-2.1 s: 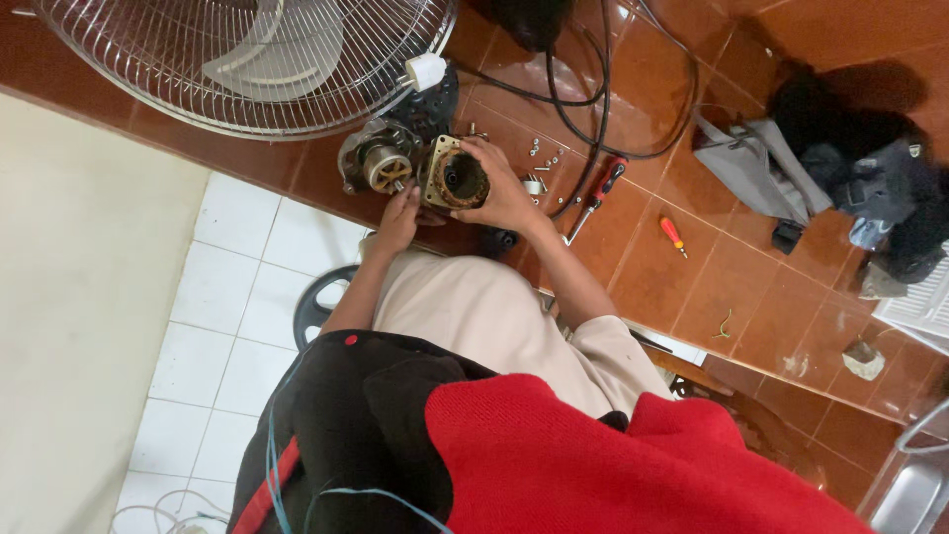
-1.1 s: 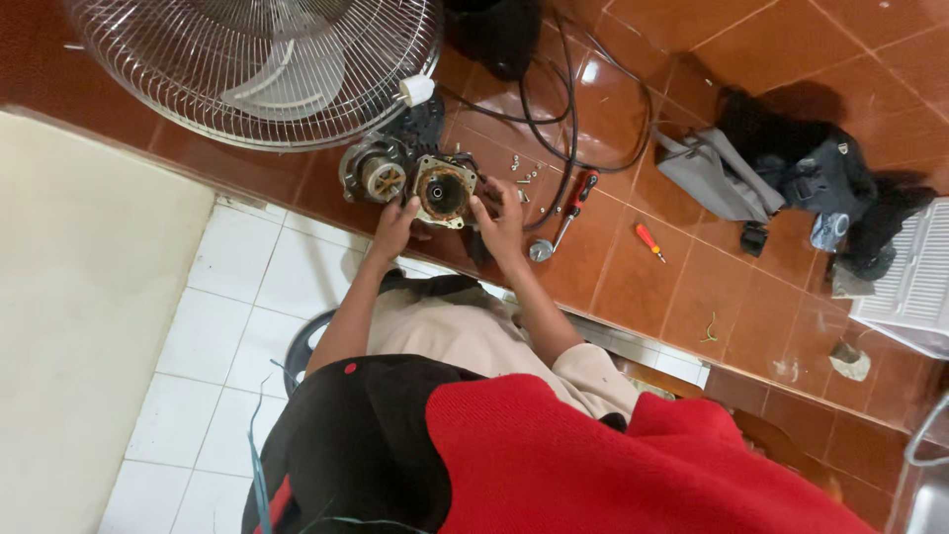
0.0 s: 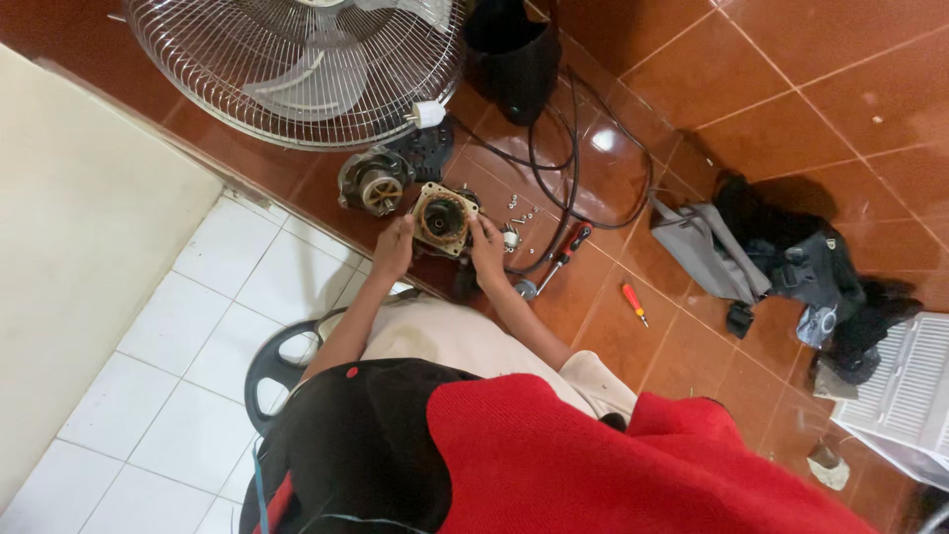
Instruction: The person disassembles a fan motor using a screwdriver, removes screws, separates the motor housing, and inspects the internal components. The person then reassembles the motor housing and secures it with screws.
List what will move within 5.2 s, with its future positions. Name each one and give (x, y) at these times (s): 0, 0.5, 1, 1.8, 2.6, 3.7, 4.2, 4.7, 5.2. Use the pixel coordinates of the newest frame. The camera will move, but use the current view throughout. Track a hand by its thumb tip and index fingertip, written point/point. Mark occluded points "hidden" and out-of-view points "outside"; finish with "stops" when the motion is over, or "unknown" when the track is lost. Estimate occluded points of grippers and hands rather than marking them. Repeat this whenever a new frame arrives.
round silver motor cover with rotor: (375, 182) (375, 182) (375, 182) (373, 181) (419, 192) (442, 196) stops
left hand: (408, 216)/(415, 220) (401, 217)/(394, 228) (361, 194)/(330, 165) (358, 187)/(347, 194) (428, 216)/(417, 220) (435, 246)/(420, 164) (447, 241)/(437, 157) (454, 232)/(436, 171) (452, 232)/(434, 173)
right hand: (473, 217)/(464, 213) (461, 219)/(459, 213) (468, 215)/(467, 205) (464, 211)/(464, 202) (458, 212)/(459, 201) (466, 209)/(466, 194) stops

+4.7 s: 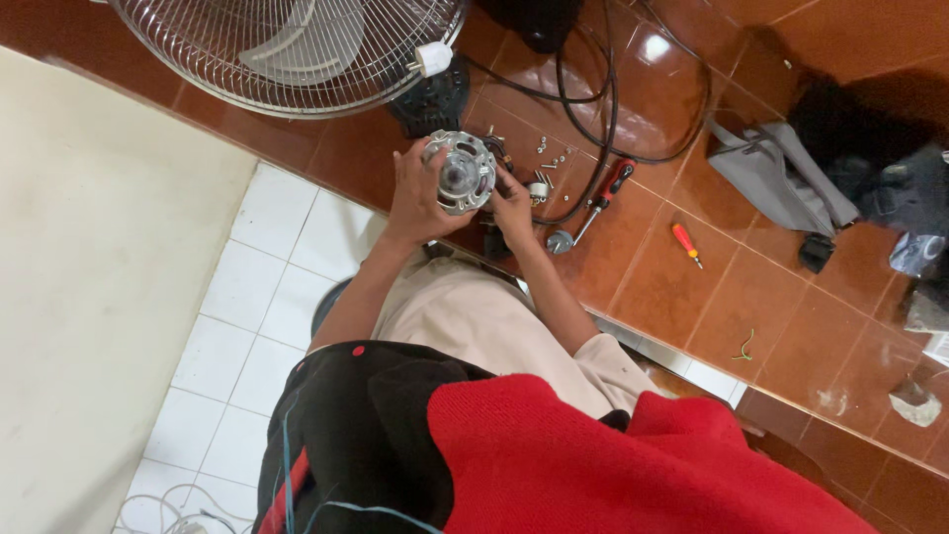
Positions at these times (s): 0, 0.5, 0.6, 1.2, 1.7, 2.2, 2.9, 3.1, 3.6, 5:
round silver motor cover with rotor: (458, 172) (458, 172) (458, 172) (461, 172) (459, 169) (459, 174) (458, 175) (459, 176) (450, 178) (477, 185)
left hand: (474, 210)/(448, 148) (472, 210)/(446, 149) (470, 211)/(447, 150) (472, 212)/(449, 150) (467, 211)/(450, 146) (466, 221)/(429, 145) (425, 159)/(429, 159) (425, 158)/(428, 163) (409, 169)/(417, 164) (437, 178)/(443, 178)
right hand: (484, 184)/(488, 162) (487, 183)/(487, 162) (489, 183)/(487, 163) (505, 169)/(484, 168) (504, 170)/(485, 166) (504, 171)/(488, 165) (500, 174)/(496, 153) (491, 179)/(499, 151) (431, 226)/(461, 145) (462, 229)/(472, 164)

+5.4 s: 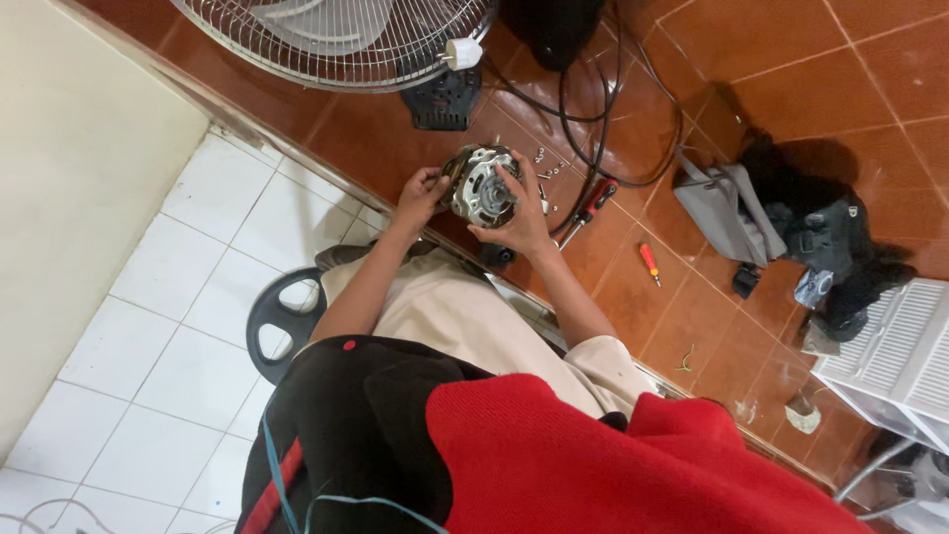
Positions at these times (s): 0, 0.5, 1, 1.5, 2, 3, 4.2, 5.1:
round silver motor cover with rotor: (488, 187) (485, 184) (484, 177) (479, 175) (480, 178) (480, 190) (483, 192) (471, 200)
left hand: (446, 178)/(446, 173) (447, 177)/(450, 173) (446, 173)/(448, 171) (446, 172)/(446, 169) (445, 176)/(447, 173) (445, 177)/(446, 176) (457, 196)/(443, 173) (448, 196)/(438, 187)
right hand: (475, 227)/(501, 164) (473, 224)/(490, 164) (470, 219)/(488, 158) (462, 216)/(493, 155) (468, 221)/(486, 158) (470, 231)/(480, 173) (550, 200)/(565, 186) (546, 205)/(547, 203)

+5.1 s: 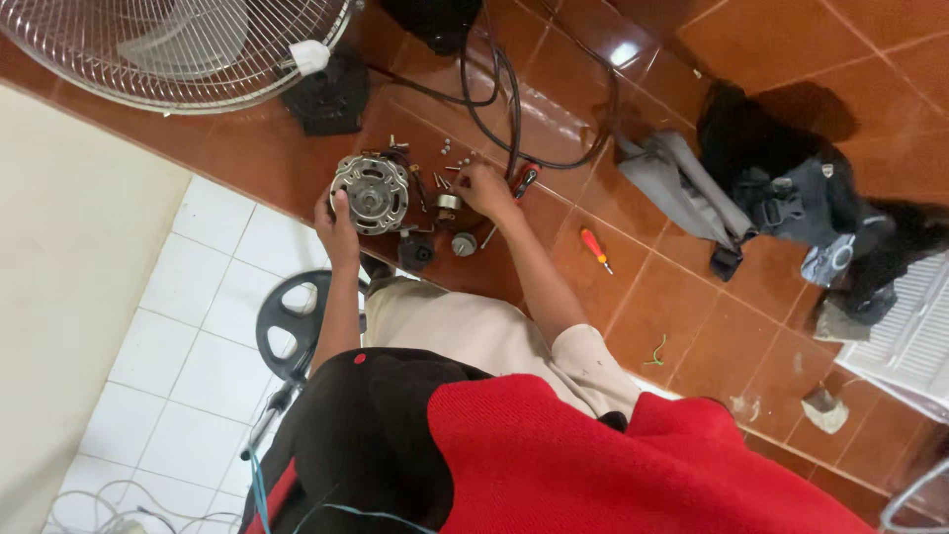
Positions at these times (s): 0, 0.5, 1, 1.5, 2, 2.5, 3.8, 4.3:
round silver motor cover with rotor: (371, 194) (371, 192) (374, 188) (380, 191) (386, 191) (382, 191) (386, 195) (391, 206)
small silver screw: (463, 163) (466, 164) (469, 172) (478, 166) (423, 171) (415, 170) hidden hidden
left hand: (340, 194)/(336, 185) (340, 196)/(345, 195) (339, 194)/(341, 186) (347, 193)/(346, 183) (355, 194)/(347, 178) (351, 195)/(344, 179) (356, 182)/(342, 163) (419, 175)/(414, 160)
right hand: (456, 189)/(459, 186) (468, 180)/(471, 181) (476, 170)/(478, 173) (484, 169)/(485, 167) (424, 175)/(421, 168) (410, 175)/(413, 168) (490, 179)/(489, 174) (479, 176)/(482, 168)

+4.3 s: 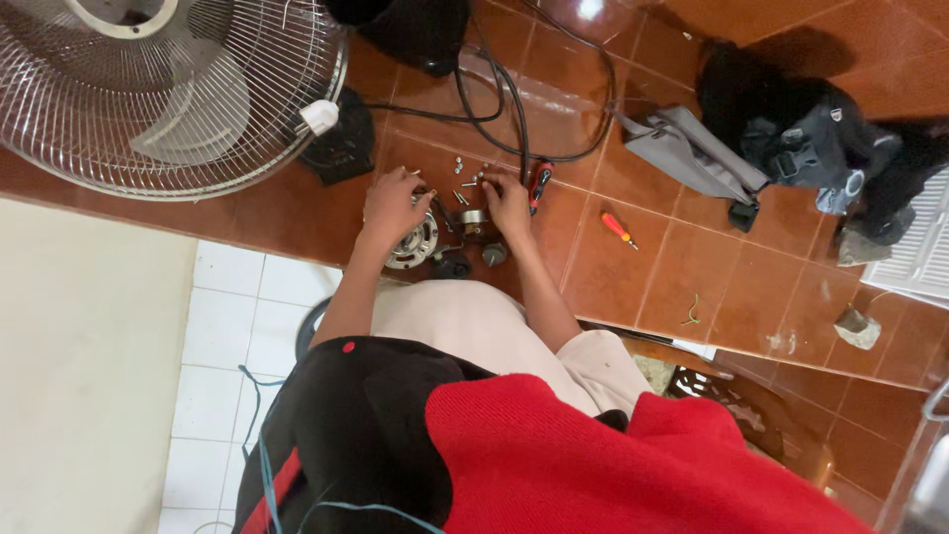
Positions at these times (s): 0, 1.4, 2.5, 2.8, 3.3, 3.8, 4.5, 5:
round silver motor cover with rotor: (406, 231) (402, 221) (426, 233) (428, 232) (428, 234) (426, 232) (403, 229) (393, 230)
left hand: (428, 196)/(420, 182) (418, 187)/(420, 169) (435, 226)/(430, 211) (433, 228)/(430, 214) (431, 228)/(421, 211) (468, 224)/(457, 207) (442, 230)/(436, 203) (434, 232)/(426, 209)
right hand: (486, 183)/(487, 175) (497, 208)/(497, 202) (466, 208)/(461, 204) (467, 205)/(464, 200) (459, 207)/(460, 200) (457, 196)/(455, 189) (455, 198)/(455, 192) (450, 206)/(448, 198)

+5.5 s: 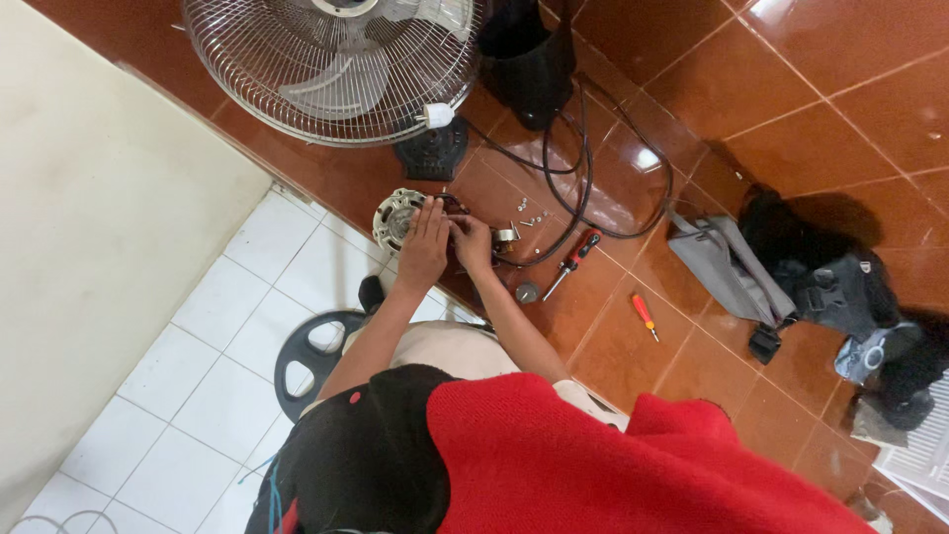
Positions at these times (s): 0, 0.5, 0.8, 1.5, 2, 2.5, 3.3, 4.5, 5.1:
round silver motor cover with rotor: (405, 221) (403, 220) (402, 217) (399, 216) (397, 213) (393, 206) stops
left hand: (441, 234)/(443, 214) (441, 234)/(442, 214) (439, 233)/(441, 211) (440, 235)/(440, 211) (437, 234)/(440, 213) (427, 234)/(435, 214) (420, 229)/(429, 213) (427, 224)/(426, 209) (428, 225)/(428, 211)
right hand: (450, 223)/(448, 220) (451, 224)/(444, 220) (450, 218)/(444, 213) (449, 218)/(442, 216) (450, 219)/(442, 219) (447, 224)/(440, 222) (437, 219)/(430, 222) (436, 215)/(427, 212) (440, 215)/(430, 210)

